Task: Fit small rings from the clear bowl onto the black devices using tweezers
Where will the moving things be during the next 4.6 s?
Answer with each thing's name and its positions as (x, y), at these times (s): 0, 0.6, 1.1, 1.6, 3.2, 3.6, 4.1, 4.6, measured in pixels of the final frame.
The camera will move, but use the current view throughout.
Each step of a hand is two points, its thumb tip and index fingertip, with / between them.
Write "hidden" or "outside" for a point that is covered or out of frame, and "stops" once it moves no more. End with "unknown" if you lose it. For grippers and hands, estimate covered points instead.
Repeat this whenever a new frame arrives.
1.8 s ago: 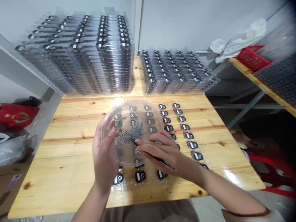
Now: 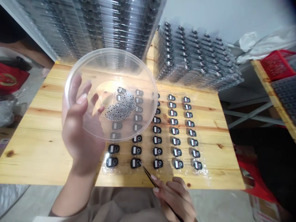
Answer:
clear plastic bowl of small rings: (111, 96) (113, 95) (116, 95) (116, 96) (142, 115) (145, 116) (145, 117) (127, 103)
black tweezers: (163, 194) (161, 195) (162, 195) (162, 196) hidden (168, 160) (162, 157) (172, 189)
left hand: (83, 98)/(79, 75) (88, 100)/(84, 77) (89, 100)/(86, 78) (90, 100)/(87, 78) (120, 109)/(115, 90) (123, 110)/(118, 91) (124, 110)/(120, 92) (103, 102)/(97, 83)
right hand: (163, 195)/(149, 196) (159, 191)/(151, 189) (159, 186)/(152, 186) (158, 191)/(151, 188) unknown

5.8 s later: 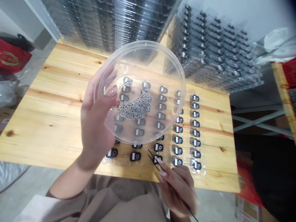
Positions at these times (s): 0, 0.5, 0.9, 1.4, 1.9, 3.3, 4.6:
clear plastic bowl of small rings: (140, 93) (140, 94) (149, 103) (155, 108) (152, 105) (136, 87) (151, 107)
black tweezers: (172, 184) (162, 178) (169, 174) (181, 167) (203, 177) (166, 157) (200, 175)
left hand: (118, 90)/(112, 65) (119, 89)/(114, 65) (130, 99)/(127, 74) (135, 103)/(132, 78) (133, 101)/(129, 75) (114, 88)/(109, 64) (132, 98)/(130, 75)
right hand: (160, 170)/(156, 170) (154, 164)/(149, 163) unknown

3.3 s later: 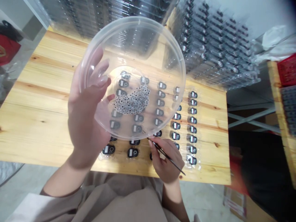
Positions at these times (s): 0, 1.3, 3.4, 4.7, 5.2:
clear plastic bowl of small rings: (134, 80) (150, 101) (130, 81) (136, 85) (138, 85)
black tweezers: (164, 153) (199, 171) (188, 176) (166, 152) (165, 152)
left hand: (109, 80)/(103, 51) (130, 91)/(127, 65) (107, 80)/(95, 50) (113, 83)/(106, 55) (115, 82)/(109, 55)
right hand: (152, 142)/(149, 139) (164, 144)/(176, 135) (166, 159)/(166, 160) (153, 142)/(150, 141) (152, 142)/(149, 140)

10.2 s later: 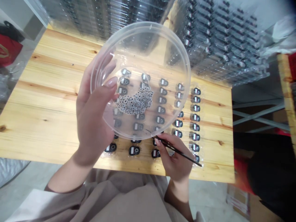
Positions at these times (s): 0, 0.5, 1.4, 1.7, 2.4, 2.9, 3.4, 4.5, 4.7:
clear plastic bowl of small rings: (140, 82) (140, 81) (140, 80) (140, 80) (141, 86) (149, 99) (153, 103) (111, 67) (112, 67)
black tweezers: (173, 148) (171, 146) (169, 144) (169, 144) (190, 169) (203, 169) (183, 153) (176, 120) (176, 120)
left hand: (117, 84)/(111, 52) (116, 83)/(114, 52) (116, 79)/(114, 50) (116, 80)/(114, 51) (120, 82)/(111, 52) (125, 86)/(117, 63) (129, 89)/(122, 66) (75, 73)/(69, 32) (80, 71)/(75, 35)
right hand: (158, 140)/(155, 136) (157, 138)/(155, 135) (155, 138)/(154, 134) (155, 138)/(154, 134) (173, 162)/(168, 162) (177, 150)/(176, 146) (161, 137)/(160, 132) (164, 114)/(165, 112) (163, 114)/(164, 111)

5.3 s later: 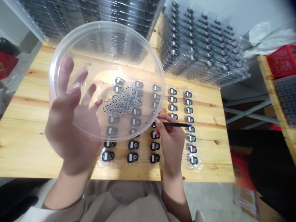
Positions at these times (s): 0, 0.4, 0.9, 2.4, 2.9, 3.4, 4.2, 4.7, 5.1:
clear plastic bowl of small rings: (107, 82) (108, 82) (109, 82) (137, 103) (137, 103) (84, 70) (89, 72) (100, 80) (124, 95)
black tweezers: (168, 125) (168, 124) (169, 124) (187, 163) (185, 156) (180, 143) (159, 124) (212, 137) (184, 162)
left hand: (79, 92)/(71, 60) (80, 91)/(74, 60) (79, 92)/(74, 60) (118, 104)/(108, 76) (120, 104)/(108, 76) (61, 94)/(39, 57) (62, 94)/(43, 56) (74, 91)/(60, 59) (98, 96)/(90, 70)
right hand: (157, 119)/(157, 117) (157, 119)/(157, 118) (157, 119)/(157, 117) (162, 144)/(164, 141) (157, 137)/(158, 132) (165, 135)/(163, 131) (148, 120)/(144, 118) (184, 125)/(187, 121) (156, 143)/(155, 139)

